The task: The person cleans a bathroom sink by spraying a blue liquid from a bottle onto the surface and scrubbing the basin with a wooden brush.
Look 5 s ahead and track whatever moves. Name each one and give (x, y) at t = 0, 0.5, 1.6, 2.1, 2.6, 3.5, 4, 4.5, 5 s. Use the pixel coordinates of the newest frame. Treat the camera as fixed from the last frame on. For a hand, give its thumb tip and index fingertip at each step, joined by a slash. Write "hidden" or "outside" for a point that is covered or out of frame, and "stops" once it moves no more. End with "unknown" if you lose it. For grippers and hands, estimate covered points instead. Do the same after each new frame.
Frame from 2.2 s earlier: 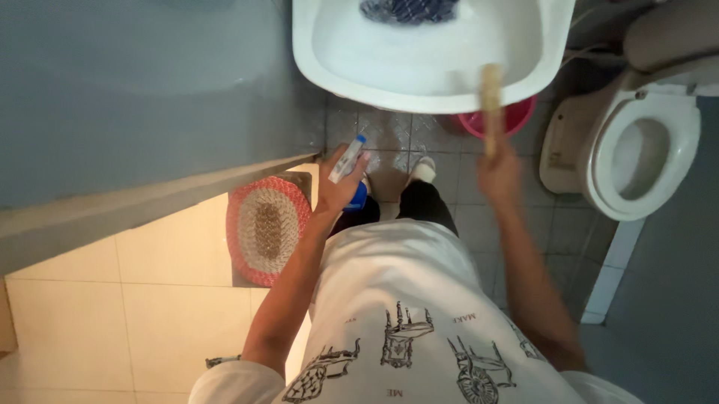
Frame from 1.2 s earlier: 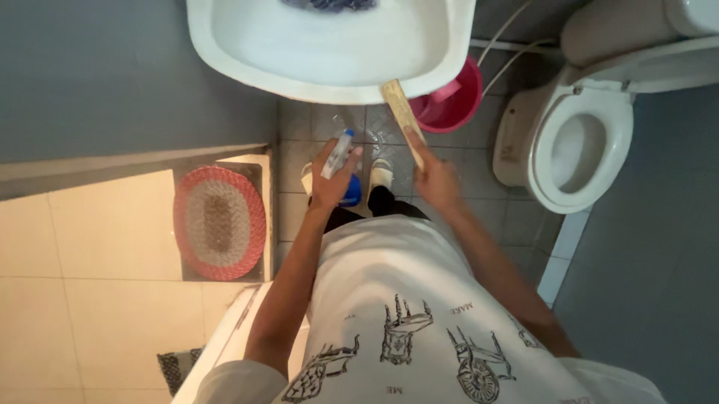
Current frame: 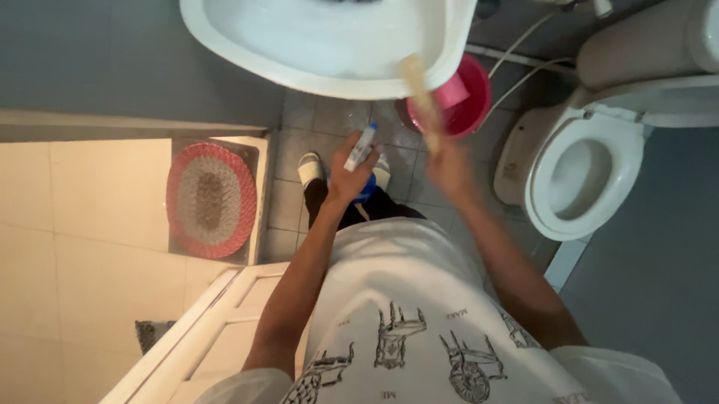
spray bottle of blue liquid: (361, 156) (358, 157) (348, 148) (350, 148) (345, 146) (335, 140) (333, 143) (334, 144) (340, 145)
long-handled wooden brush: (425, 103) (381, 118) (459, 102) (438, 112) (452, 98) (399, 72) (414, 42) (466, 93) (387, 90)
left hand: (378, 149)/(373, 144) (375, 150)/(371, 145) (366, 145)/(364, 143) (369, 146)/(366, 140) (366, 142)/(359, 139) (355, 134)/(348, 129) (351, 139)/(345, 132) (353, 136)/(346, 131) (359, 138)/(353, 137)
right hand: (443, 138)/(452, 101) (415, 164)/(393, 125) (455, 148)/(464, 117) (434, 159)/(444, 121) (445, 148)/(454, 114) (401, 120)/(401, 91) (413, 98)/(419, 44) (462, 142)/(471, 110) (396, 146)/(396, 100)

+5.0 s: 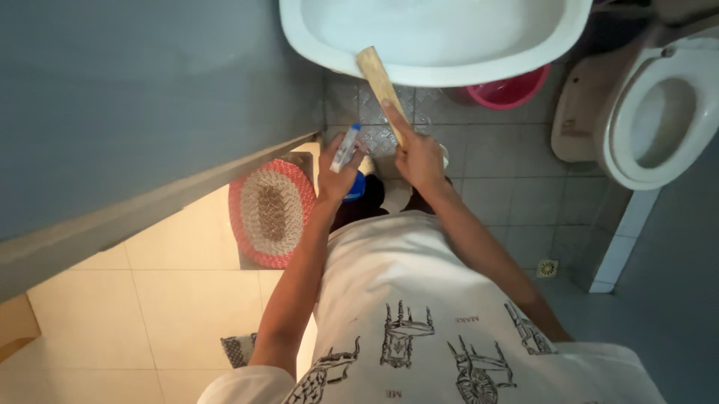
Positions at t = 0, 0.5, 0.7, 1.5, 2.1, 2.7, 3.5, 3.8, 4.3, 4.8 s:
spray bottle of blue liquid: (347, 158) (353, 157) (357, 160) (365, 159) (365, 157) (360, 150) (338, 107) (340, 103) (334, 105) (340, 102)
long-handled wooden brush: (384, 95) (443, 114) (447, 114) (505, 92) (439, 43) (442, 34) (433, 37) (446, 9) (424, 18) (444, 37)
left hand: (364, 148)/(359, 148) (364, 152)/(364, 145) (368, 155)/(368, 148) (381, 147)/(377, 145) (383, 144)/(381, 139) (381, 130)/(376, 126) (369, 93)/(361, 80) (368, 97)/(363, 75) (359, 99)/(353, 82) (366, 99)/(363, 81)
right hand: (405, 148)/(393, 104) (460, 157)/(445, 124) (469, 151)/(450, 122) (509, 125)/(503, 135) (469, 101)/(454, 65) (498, 70)/(453, 36) (489, 71)/(462, 42) (484, 64)/(468, 22) (463, 72)/(434, 26) (503, 83)/(465, 41)

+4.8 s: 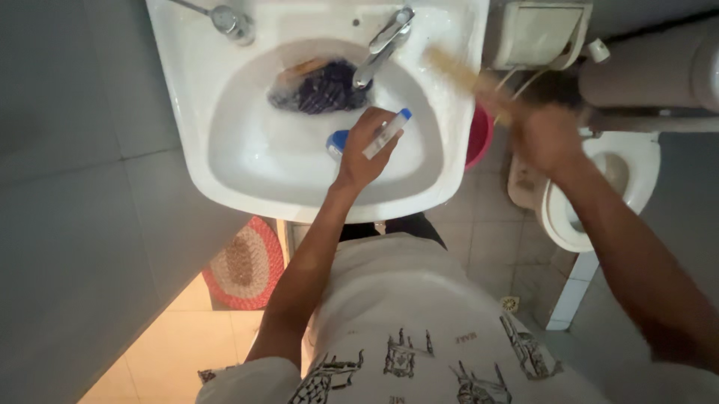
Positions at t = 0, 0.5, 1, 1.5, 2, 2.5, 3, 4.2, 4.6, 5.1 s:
long-handled wooden brush: (467, 83) (482, 42) (465, 58) (471, 60) (507, 36) (479, 58) (464, 73) (501, 47) (463, 84) (469, 67)
right hand: (519, 125)/(488, 88) (511, 101)/(490, 56) (500, 110)/(483, 73) (503, 111)/(498, 97) (505, 99)/(509, 42) (510, 113)/(494, 72) (516, 111)/(496, 86) (525, 113)/(514, 68) (505, 125)/(477, 96) (524, 91)/(479, 71)

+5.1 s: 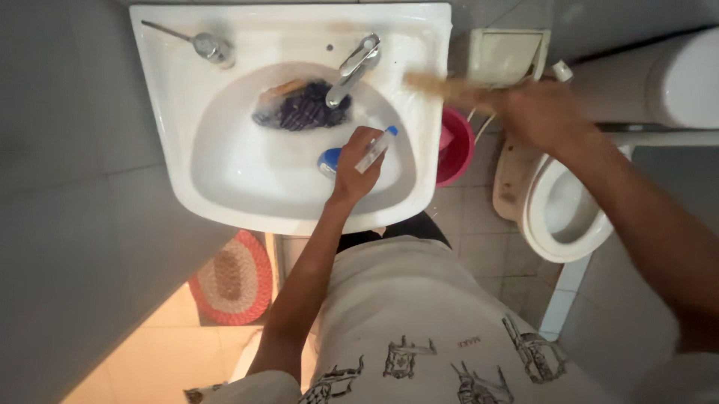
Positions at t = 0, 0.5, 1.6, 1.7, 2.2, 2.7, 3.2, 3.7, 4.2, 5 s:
spray bottle of blue liquid: (366, 154) (366, 147) (362, 137) (363, 138) (370, 143) (373, 147) (356, 143) (315, 140) (323, 142) (323, 147)
long-handled wooden brush: (455, 91) (458, 60) (424, 107) (426, 80) (427, 96) (450, 117) (386, 111) (410, 62) (353, 76) (336, 76)
left hand: (381, 153)/(382, 135) (382, 147)/(382, 125) (383, 121)/(373, 110) (383, 127)/(377, 121) (391, 136)/(386, 126) (390, 141)/(387, 132) (373, 138)/(370, 126) (329, 127)/(326, 123) (340, 132)/(338, 128) (341, 136)/(339, 133)
right hand: (507, 113)/(464, 95) (514, 101)/(486, 70) (454, 148)/(441, 122) (459, 134)/(443, 89) (463, 121)/(462, 76) (468, 167)/(458, 123) (393, 152)/(400, 111) (390, 117)/(407, 82) (361, 127)/(358, 87) (353, 123)/(346, 85)

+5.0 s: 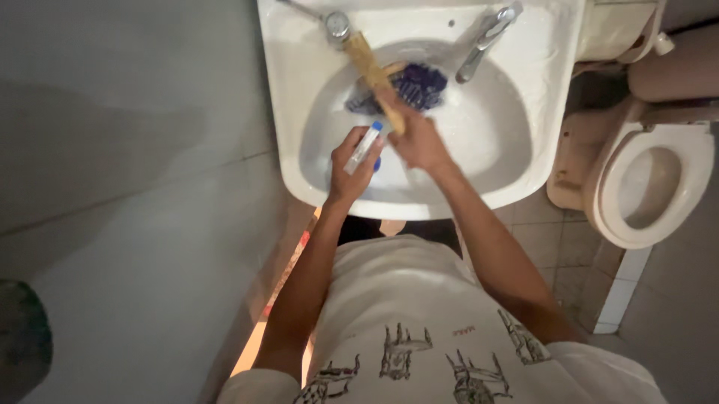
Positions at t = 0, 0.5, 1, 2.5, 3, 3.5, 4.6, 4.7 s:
long-handled wooden brush: (375, 82) (396, 79) (425, 72) (447, 74) (389, 79) (442, 70) (451, 125) (463, 135)
right hand: (392, 126)/(384, 92) (407, 137)/(398, 88) (425, 134)/(428, 76) (425, 131)/(449, 82) (390, 138)/(396, 87) (429, 130)/(442, 84) (468, 149)/(479, 140) (474, 149)/(483, 130)

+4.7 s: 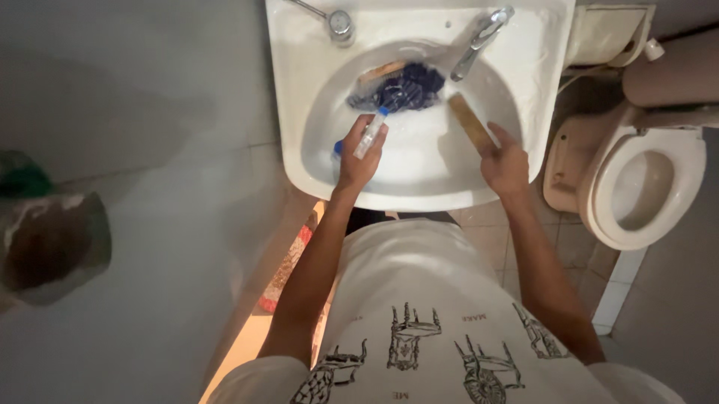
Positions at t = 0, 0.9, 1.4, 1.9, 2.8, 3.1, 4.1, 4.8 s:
long-handled wooden brush: (473, 126) (416, 110) (461, 133) (446, 156) (427, 107) (424, 108) (419, 110) (422, 100)
dark blue checked cloth: (404, 90) (402, 92) (415, 109) (415, 152) stops
left hand: (386, 127)/(382, 123) (380, 134)/(377, 129) (380, 134)/(377, 125) (378, 131)/(376, 128) (383, 134)/(381, 131) (381, 130)/(378, 127) (372, 127)/(367, 123) (372, 124)/(369, 120)
right hand: (483, 140)/(492, 121) (428, 142)/(435, 139) (474, 164)/(470, 150) (469, 178)/(447, 145) (430, 142)/(432, 123) (430, 145)/(431, 133) (429, 135)/(439, 136) (434, 137)/(432, 114)

